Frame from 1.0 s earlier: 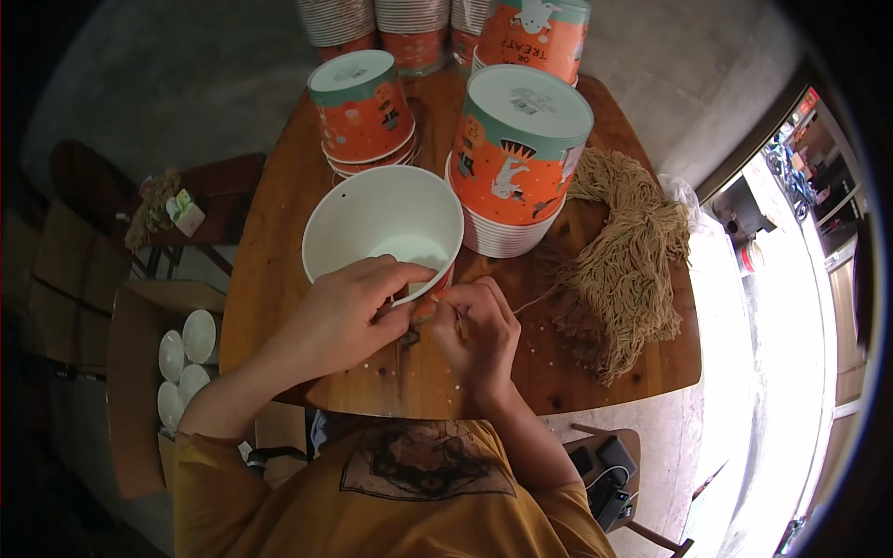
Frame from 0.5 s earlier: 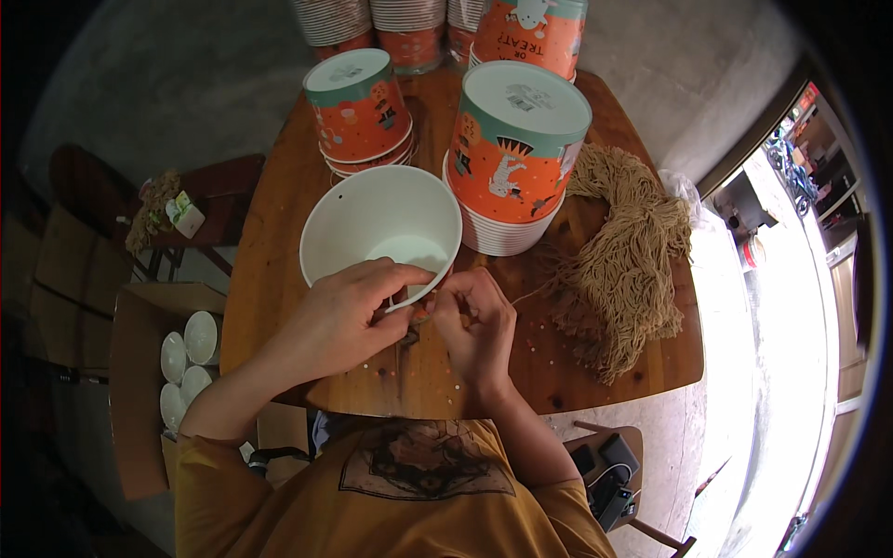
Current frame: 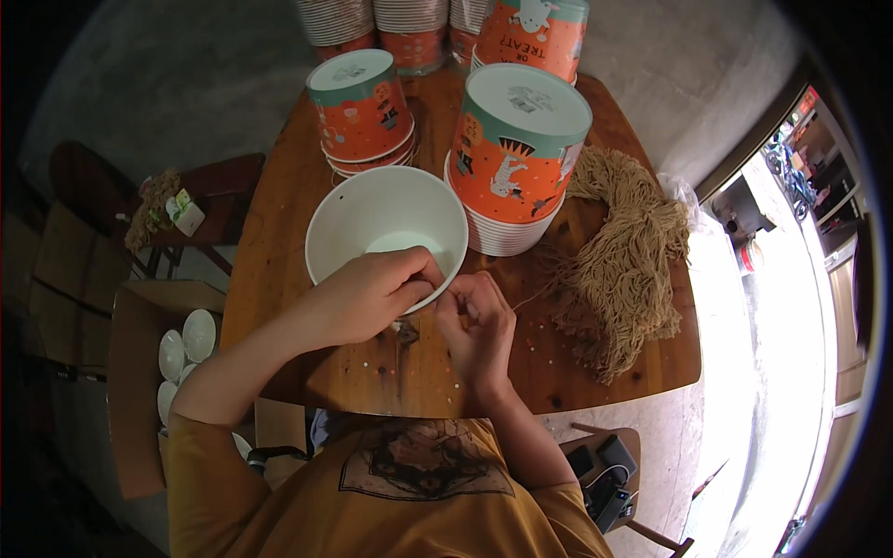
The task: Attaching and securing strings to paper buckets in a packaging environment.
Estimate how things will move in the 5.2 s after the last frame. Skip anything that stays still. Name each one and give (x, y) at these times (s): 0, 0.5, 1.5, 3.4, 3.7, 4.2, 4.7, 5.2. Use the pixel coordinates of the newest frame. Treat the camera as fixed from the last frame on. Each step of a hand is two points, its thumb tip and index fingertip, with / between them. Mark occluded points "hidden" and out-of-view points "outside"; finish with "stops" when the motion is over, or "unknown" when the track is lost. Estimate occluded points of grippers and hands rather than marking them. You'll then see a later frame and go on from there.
orange paper bucket with white interior: (386, 237) (388, 241) (331, 266) (354, 253) stops
tan twine string: (465, 312) (484, 317) (389, 287) (451, 297) (439, 284) (436, 291) stops
left hand: (426, 291)/(429, 282) (428, 264)/(426, 273) (396, 288)/(404, 287) (423, 291)/(435, 268) (417, 288)/(429, 257) (413, 295)/(427, 267) (414, 292)/(411, 278) (409, 292)/(405, 281)
right hand: (441, 298)/(452, 292) (439, 318)/(447, 308) (383, 293)/(382, 282) (441, 301)/(449, 269) (439, 293)/(450, 282) (435, 295)/(447, 286) (432, 297)/(444, 289) (427, 303)/(439, 295)

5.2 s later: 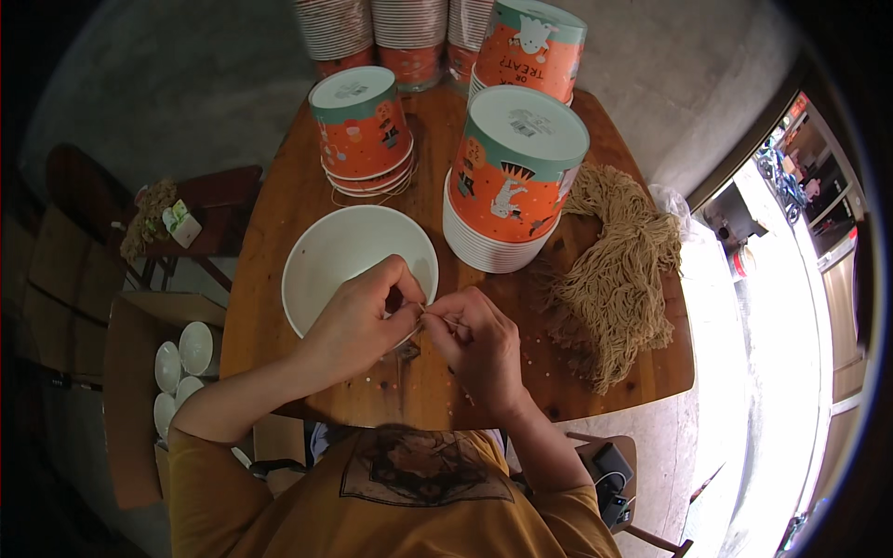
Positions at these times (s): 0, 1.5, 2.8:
left hand: (412, 310)/(409, 300) (417, 315)/(415, 292) (431, 306)/(430, 280)

